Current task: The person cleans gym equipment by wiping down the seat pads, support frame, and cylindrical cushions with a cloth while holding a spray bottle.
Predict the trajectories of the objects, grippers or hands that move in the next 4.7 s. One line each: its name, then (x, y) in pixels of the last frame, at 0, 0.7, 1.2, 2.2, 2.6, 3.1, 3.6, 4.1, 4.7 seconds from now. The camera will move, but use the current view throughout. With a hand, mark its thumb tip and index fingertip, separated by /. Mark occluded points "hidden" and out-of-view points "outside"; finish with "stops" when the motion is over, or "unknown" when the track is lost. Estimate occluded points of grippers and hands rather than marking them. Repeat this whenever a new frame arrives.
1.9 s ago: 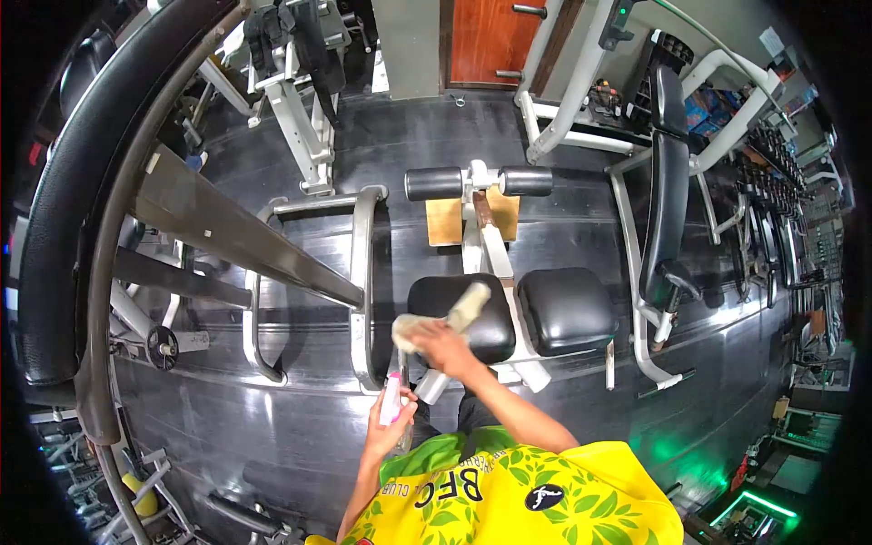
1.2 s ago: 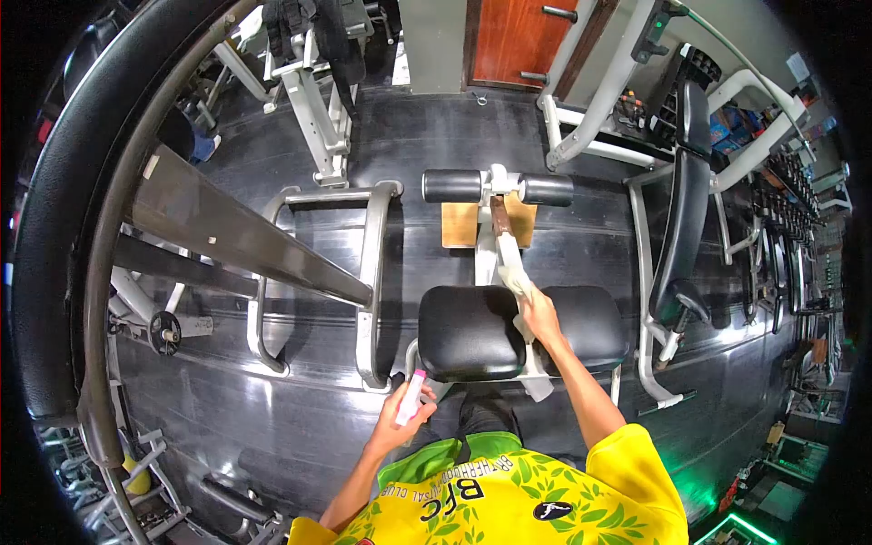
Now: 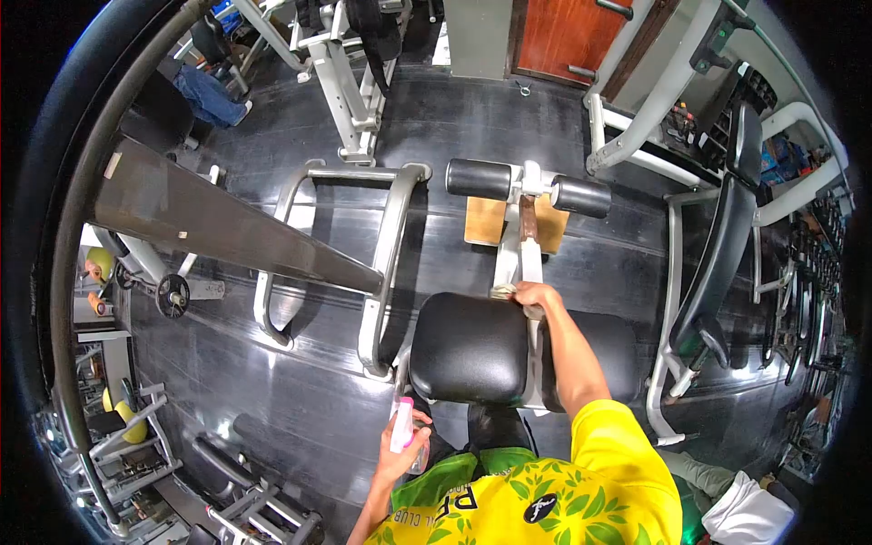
beige cleaning cloth: (510, 293) (529, 366) (507, 405) (511, 412) (393, 367) (420, 346) (426, 308) (529, 301) (425, 295)
pink and white spray bottle: (406, 432) (408, 475) (409, 507) (407, 511) (406, 492) (411, 469) (414, 467) (416, 465) (425, 462)
left hand: (428, 432)/(423, 420) (429, 470)/(425, 460) (427, 506)/(420, 496) (427, 510)/(420, 500) (425, 490)/(416, 479) (427, 464)/(416, 454) (430, 458)/(420, 450) (433, 456)/(426, 450) (440, 454)/(435, 445)
right hand: (512, 298)/(509, 297) (529, 383)/(534, 368) (508, 410)/(513, 392) (527, 425)/(512, 420) (414, 376)/(401, 356) (409, 376)/(408, 371) (425, 304)/(423, 300) (525, 301)/(518, 295) (425, 295)/(420, 290)

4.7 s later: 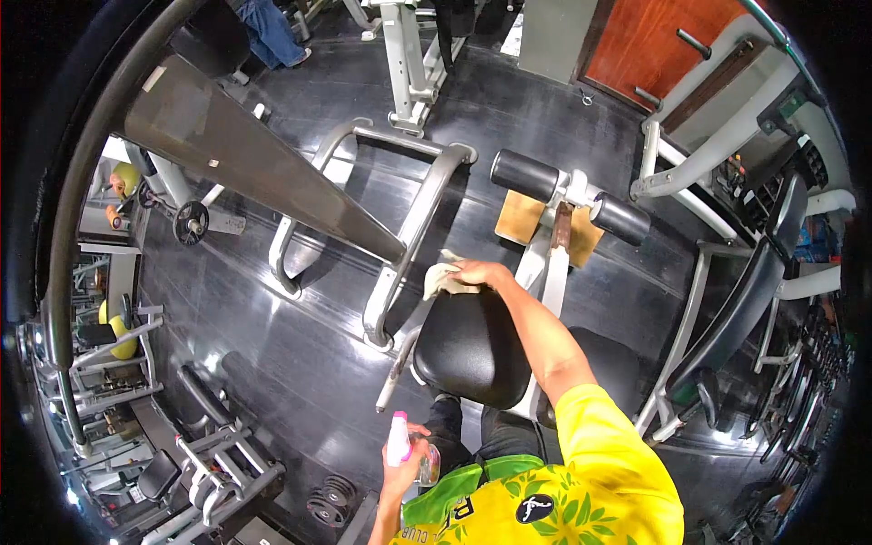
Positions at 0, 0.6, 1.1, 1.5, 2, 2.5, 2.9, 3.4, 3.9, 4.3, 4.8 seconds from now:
beige cleaning cloth: (446, 278) (442, 292) (429, 389) (479, 294) (474, 281) (452, 388) (494, 281) (471, 400) (519, 304) (482, 418) (531, 296)
pink and white spray bottle: (406, 446) (382, 458) (364, 460) (370, 455) (392, 447) (397, 434) (392, 441) (384, 451) (379, 468) (394, 459) (400, 459)
left hand: (423, 441)/(420, 431) (399, 456)/(395, 445) (380, 462)/(374, 448) (388, 453)/(381, 441) (409, 447)/(402, 430) (417, 431)/(411, 419) (410, 438)/(404, 425) (405, 447)/(399, 437) (398, 465)/(392, 455) (416, 460)/(411, 449) (423, 461)/(419, 448)
right hand: (446, 278)/(441, 271) (445, 302)/(439, 289) (444, 403)/(426, 385) (481, 291)/(487, 271) (483, 285)/(481, 274) (481, 398)/(457, 388) (499, 297)/(494, 283) (492, 400)/(489, 394) (525, 320)/(520, 310) (499, 433)/(487, 420) (534, 303)/(530, 289)

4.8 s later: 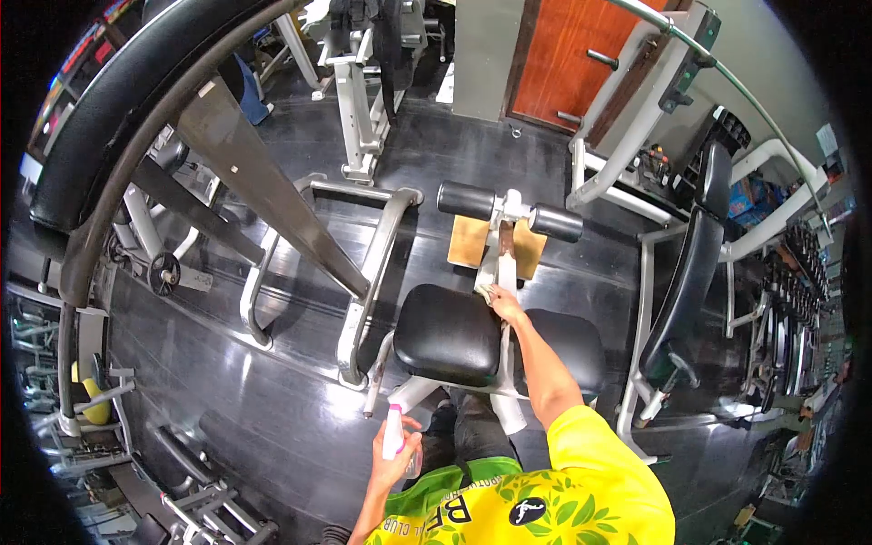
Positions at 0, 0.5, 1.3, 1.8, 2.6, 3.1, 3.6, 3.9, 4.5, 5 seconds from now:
beige cleaning cloth: (486, 292) (493, 359) (435, 288) (475, 351) (455, 387) (392, 380) (411, 373) (419, 377) (455, 390) (541, 407)
pink and white spray bottle: (398, 439) (390, 436) (371, 459) (389, 453) (388, 457) (387, 457) (401, 477) (420, 503) (444, 527) (454, 518)
left hand: (419, 436)/(413, 425) (407, 432)/(403, 422) (386, 451)/(376, 440) (408, 448)/(397, 437) (406, 449)/(397, 437) (405, 449)/(396, 438) (413, 466)/(405, 456) (436, 496)/(425, 485) (461, 521)/(451, 511) (474, 513)/(466, 503)
right hand: (491, 297)/(485, 286) (502, 395)/(486, 368) (438, 304)/(432, 295) (502, 372)/(480, 365) (477, 398)/(466, 390) (427, 397)/(400, 397) (412, 397)/(400, 375) (419, 399)/(408, 378) (466, 406)/(459, 390) (553, 423)/(546, 409)

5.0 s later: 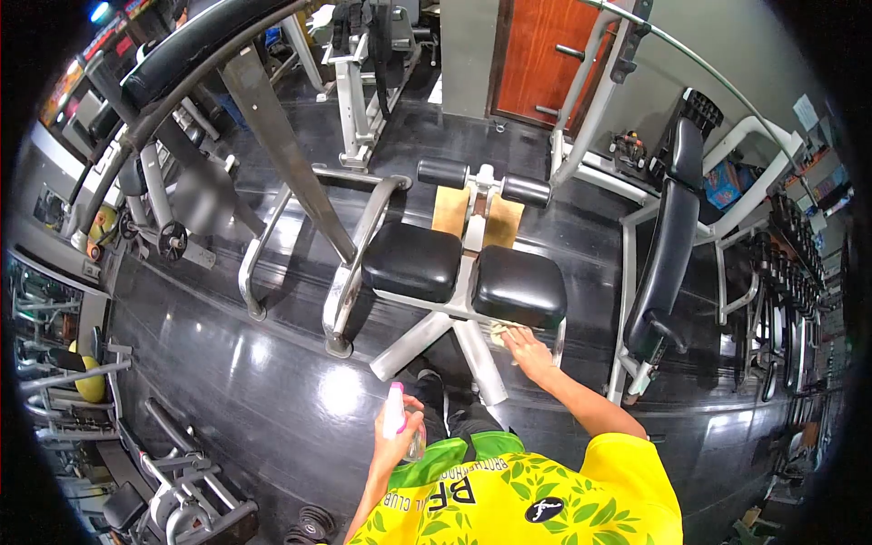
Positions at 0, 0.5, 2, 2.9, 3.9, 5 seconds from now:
beige cleaning cloth: (501, 332) (521, 348) (386, 229) (473, 256) (442, 234) (420, 292)
pink and white spray bottle: (399, 418) (379, 409) (320, 321) (332, 309) (327, 343) (334, 329)
left hand: (420, 414)/(413, 401) (399, 405)/(390, 392) (334, 313)/(327, 304) (345, 299)/(335, 290) (344, 347)/(342, 334) (352, 331)/(348, 316)
right hand: (516, 350)/(506, 334) (526, 348)/(517, 337) (389, 231)/(388, 226) (460, 252)/(458, 252) (454, 245)/(449, 236) (435, 281)/(428, 273)

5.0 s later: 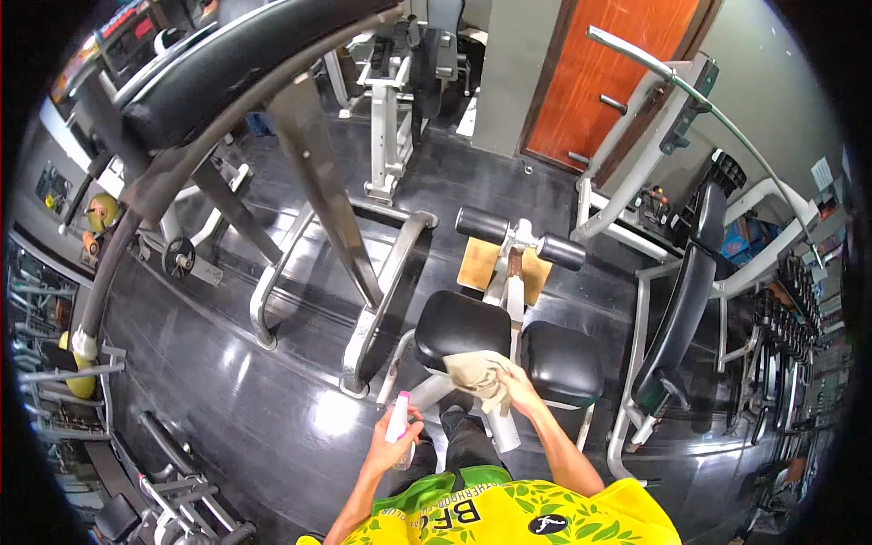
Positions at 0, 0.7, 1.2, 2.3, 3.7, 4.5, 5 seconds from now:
beige cleaning cloth: (478, 377) (475, 446) (483, 463) (376, 409) (407, 362) (420, 345) (359, 413)
pink and white spray bottle: (401, 424) (379, 447) (385, 443) (325, 430) (313, 431) (301, 429) (320, 443)
left hand: (420, 426)/(415, 410) (395, 437)/(388, 435) (402, 435)/(397, 429) (341, 436)/(340, 426) (327, 435)/(326, 424) (314, 429)/(312, 417) (336, 443)/(333, 433)
right hand: (495, 369)/(487, 358) (492, 441)/(485, 431) (500, 461)/(491, 451) (385, 427)/(376, 412) (403, 379)/(402, 372) (392, 341)/(399, 339) (376, 412)/(363, 400)

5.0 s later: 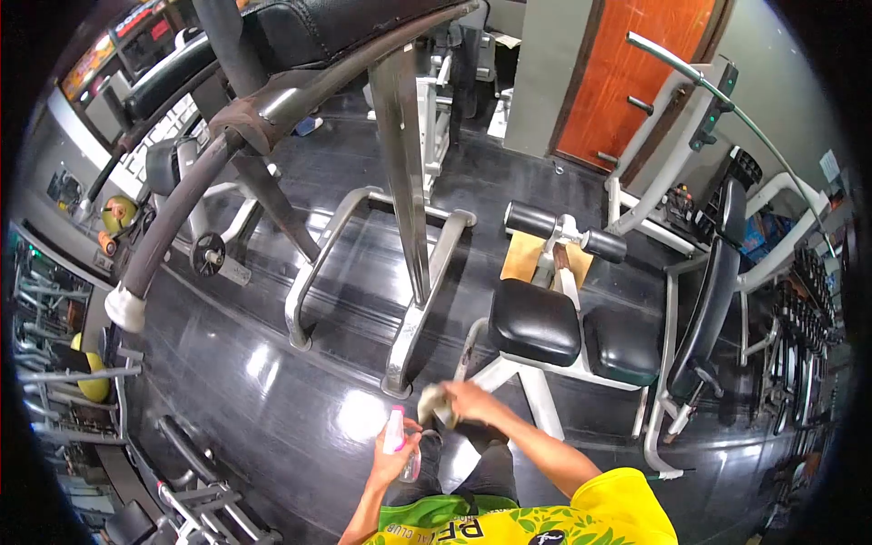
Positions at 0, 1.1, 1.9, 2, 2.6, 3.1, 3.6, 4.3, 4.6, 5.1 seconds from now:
beige cleaning cloth: (435, 405) (454, 377) (452, 403) (466, 398) (467, 373) (481, 369) (459, 422) (547, 381) (587, 391) (632, 393)
pink and white spray bottle: (399, 439) (457, 474) (428, 455) (420, 455) (408, 463) (416, 452) (429, 452) (486, 456) (538, 458) (553, 463)
left hand: (418, 437)/(413, 427) (475, 465)/(465, 457) (446, 451)/(437, 439) (439, 452)/(431, 439) (425, 460)/(421, 450) (433, 448)/(430, 440) (447, 451)/(443, 438) (503, 453)/(498, 440) (554, 456)/(548, 443) (569, 462)/(566, 449)
right hand: (454, 403)/(438, 391) (450, 392)/(444, 375) (464, 416)/(451, 404) (491, 398)/(483, 389) (472, 368)/(465, 361) (486, 363)/(481, 359) (472, 417)/(467, 415) (563, 376)/(553, 368) (599, 387)/(590, 379) (632, 394)/(635, 386)

